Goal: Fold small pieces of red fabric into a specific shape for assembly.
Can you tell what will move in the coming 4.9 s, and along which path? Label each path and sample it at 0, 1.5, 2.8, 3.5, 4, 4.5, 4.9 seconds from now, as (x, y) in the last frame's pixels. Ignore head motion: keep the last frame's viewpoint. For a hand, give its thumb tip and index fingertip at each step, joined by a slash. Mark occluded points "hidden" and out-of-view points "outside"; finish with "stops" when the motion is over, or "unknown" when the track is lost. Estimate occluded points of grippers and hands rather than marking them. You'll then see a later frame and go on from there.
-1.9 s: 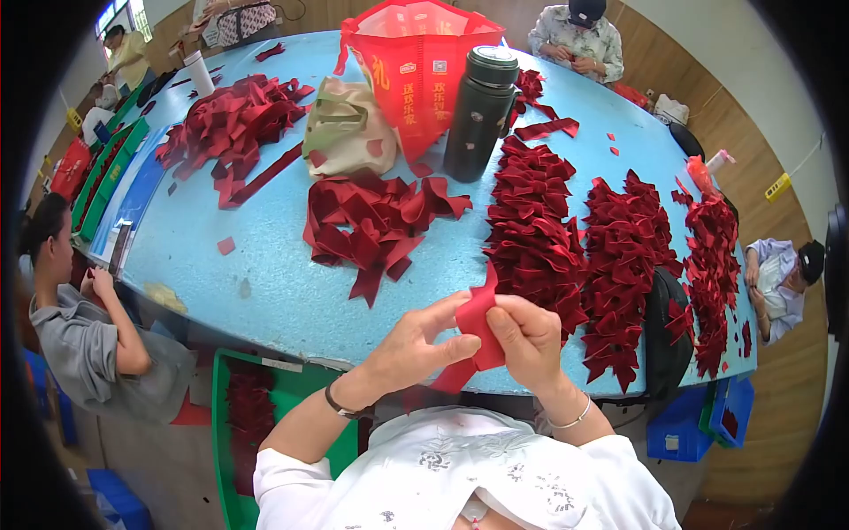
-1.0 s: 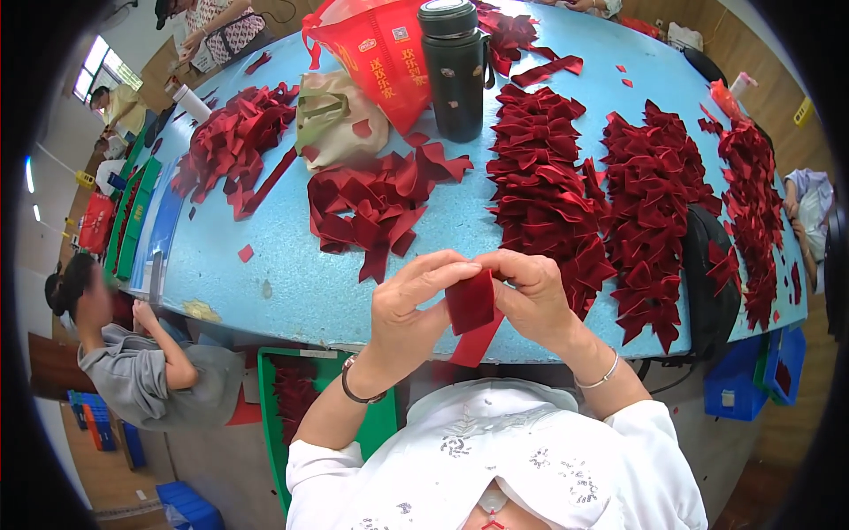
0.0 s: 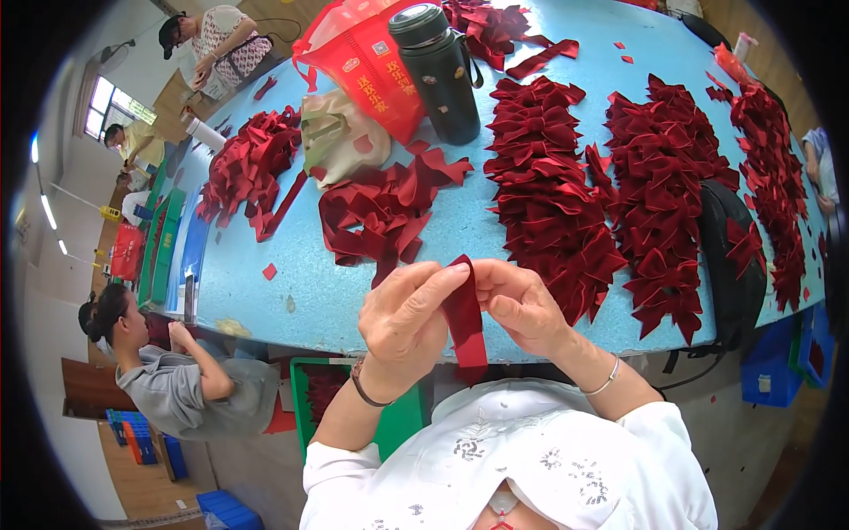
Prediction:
red velvet ribbon strip: (464, 315) (453, 285) (461, 288) (462, 293) (473, 309) (466, 317) (468, 315)
left hand: (434, 291)/(459, 267) (421, 284)/(422, 259) (425, 263)/(404, 236) (436, 276)/(412, 251) (443, 290)/(440, 270) (437, 289)/(440, 289) (436, 287)/(436, 292)
right hand: (482, 298)/(456, 286) (473, 286)/(462, 294) (486, 324)/(492, 320) (487, 310)/(482, 308) (494, 318)/(503, 321) (486, 333)/(496, 335) (494, 325)/(494, 332)

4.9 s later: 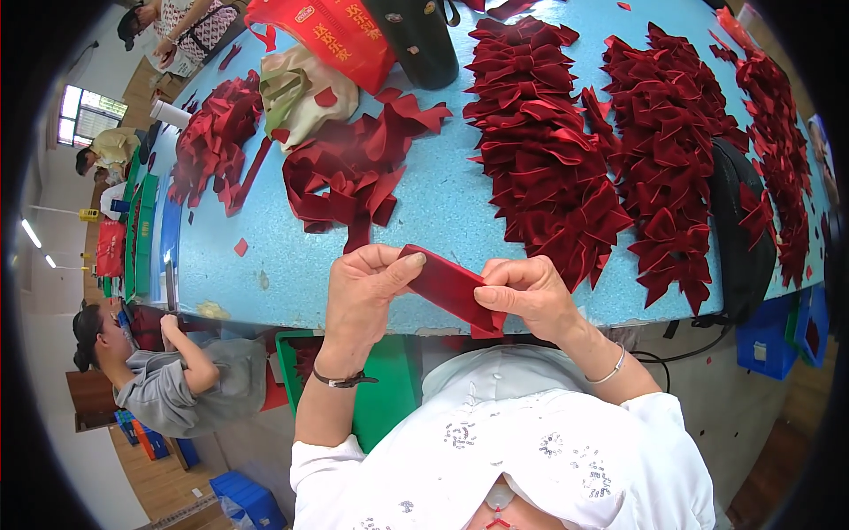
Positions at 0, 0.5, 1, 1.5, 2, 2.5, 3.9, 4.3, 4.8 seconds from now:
red velvet ribbon strip: (451, 286) (461, 288) (458, 296) (449, 322) (443, 321) (439, 327) (433, 309) (420, 300) (432, 316)
left hand: (412, 255)/(413, 260) (423, 263)/(417, 274) (411, 277)/(399, 283) (420, 306)/(407, 306) (420, 299)/(416, 291) (425, 303)/(421, 293) (415, 265)/(431, 267) (399, 248)/(416, 254) (427, 274)/(431, 261)
right hand: (482, 296)/(483, 303) (493, 277)/(500, 304) (518, 249)/(508, 298) (455, 318)/(463, 317) (454, 309)/(457, 291) (461, 311)/(449, 299) (457, 326)/(444, 312) (436, 359)/(420, 345) (463, 286)/(472, 278)

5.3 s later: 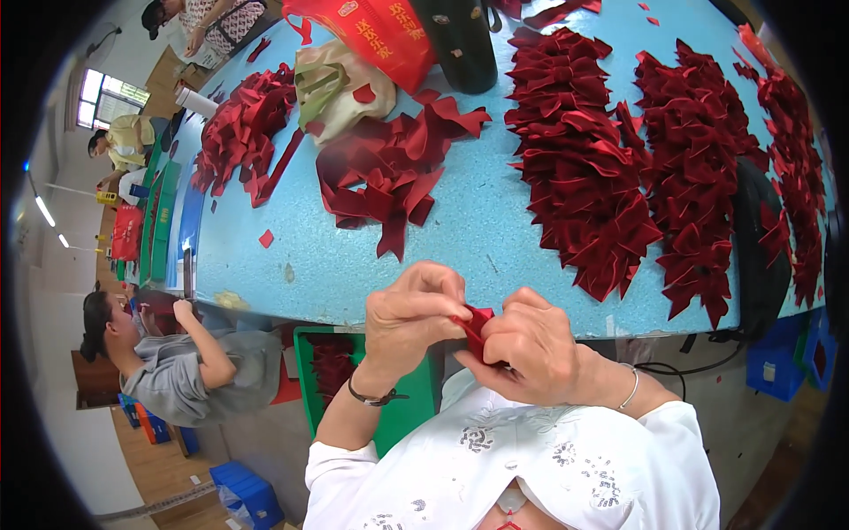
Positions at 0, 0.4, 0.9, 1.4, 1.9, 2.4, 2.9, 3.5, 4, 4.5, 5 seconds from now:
red velvet ribbon strip: (476, 329) (477, 329) (494, 316) (505, 299) (504, 320) (488, 345) (473, 375) (453, 377) (464, 353) (473, 348) (475, 346)
left hand: (461, 330)/(463, 316) (458, 351)/(463, 324) (473, 301)/(475, 284) (489, 313)/(488, 261) (485, 330)/(494, 309) (483, 332)/(491, 338) (443, 384)/(451, 377) (435, 398)/(444, 390) (418, 375)/(441, 360) (435, 361)/(445, 340) (454, 356)/(453, 321)
right hand: (470, 354)/(495, 354) (481, 354)/(511, 345) (489, 324)/(498, 298) (508, 304)/(500, 300) (507, 325)/(512, 310) (514, 355)/(517, 347) (489, 337)/(464, 316) (469, 371)/(464, 363) (472, 362)/(465, 350) (484, 350)/(474, 341) (471, 356)/(470, 342)

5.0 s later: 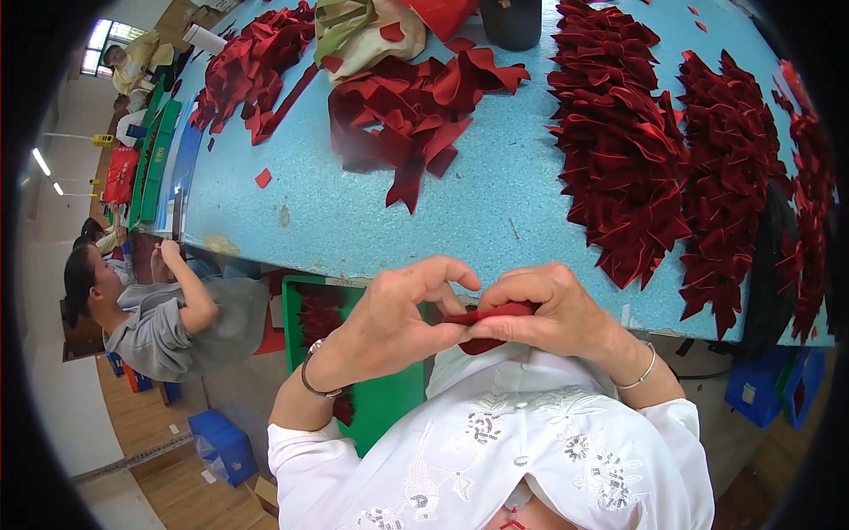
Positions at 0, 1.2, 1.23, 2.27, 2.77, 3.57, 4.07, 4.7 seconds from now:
red velvet ribbon strip: (487, 319) (490, 275) (486, 280) (499, 279) stops
left hand: (462, 328)/(466, 289) (473, 276)/(473, 266) (470, 276)/(471, 267) (493, 262)/(495, 255) (485, 261)/(492, 252) (483, 254)/(487, 243) (473, 256)/(482, 244) (468, 258)/(477, 246)
right hand: (482, 330)/(482, 314) (495, 278)/(498, 277) (493, 277)/(497, 277) (503, 258)/(504, 264) (494, 255)/(496, 259) (504, 256)/(499, 252) (497, 261)/(499, 257) (501, 269)/(502, 261)

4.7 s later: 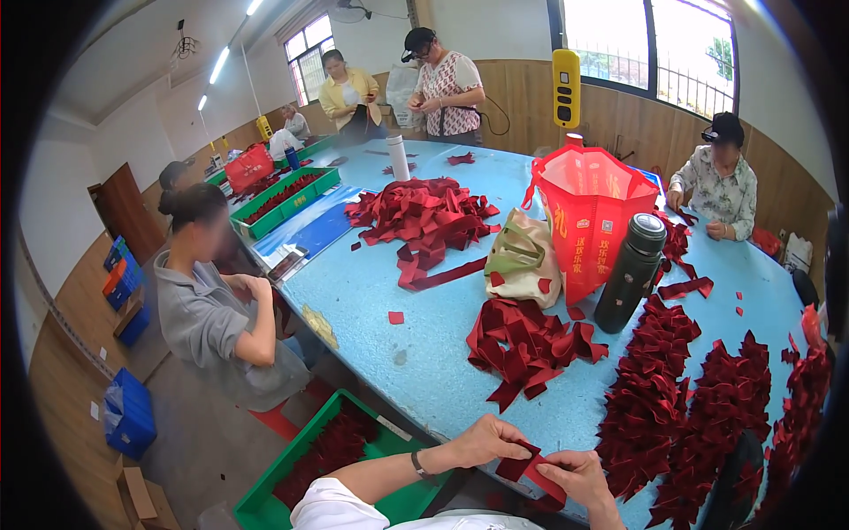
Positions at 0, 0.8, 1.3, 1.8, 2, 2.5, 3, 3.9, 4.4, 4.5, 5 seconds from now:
red velvet ribbon strip: (533, 470) (537, 464) (540, 462) (540, 460) (539, 460) (527, 451) (526, 454) (518, 440) (518, 441) (519, 440) (526, 443)
right hand: (541, 466)/(542, 463) (553, 463)/(553, 463) (553, 463)/(554, 462) (563, 468)/(561, 467) (563, 465)/(562, 464) (549, 455)/(549, 451) (554, 459)/(552, 458) (561, 457)/(556, 445) (561, 459)/(556, 441) (562, 459)/(557, 441) (575, 468)/(572, 448)

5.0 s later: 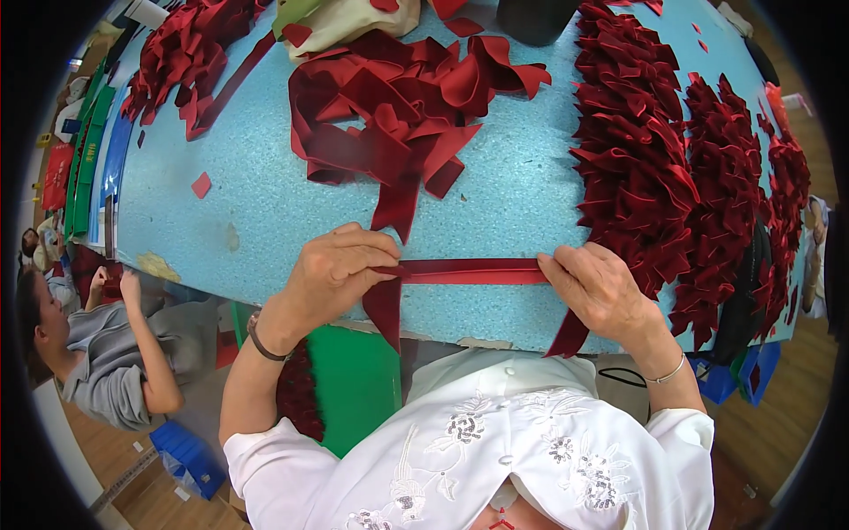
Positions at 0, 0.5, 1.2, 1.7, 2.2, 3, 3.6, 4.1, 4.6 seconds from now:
red velvet ribbon strip: (471, 272) (474, 271) (470, 268) (472, 265) (475, 264) (482, 268) (487, 269) (479, 268) (492, 278)
left hand: (390, 277)/(391, 261) (388, 270)/(391, 257) (387, 266)/(393, 253) (387, 258)/(390, 242) (389, 255)/(391, 239) (377, 268)/(415, 253) (379, 273)/(414, 253) stops
right hand: (561, 282)/(547, 257) (573, 289)/(563, 270) (575, 292)/(563, 267) (574, 293)/(562, 266) (574, 296)/(562, 268) (580, 293)/(566, 266) (585, 292)/(576, 273) (497, 248)/(497, 245) (432, 255)/(441, 261)

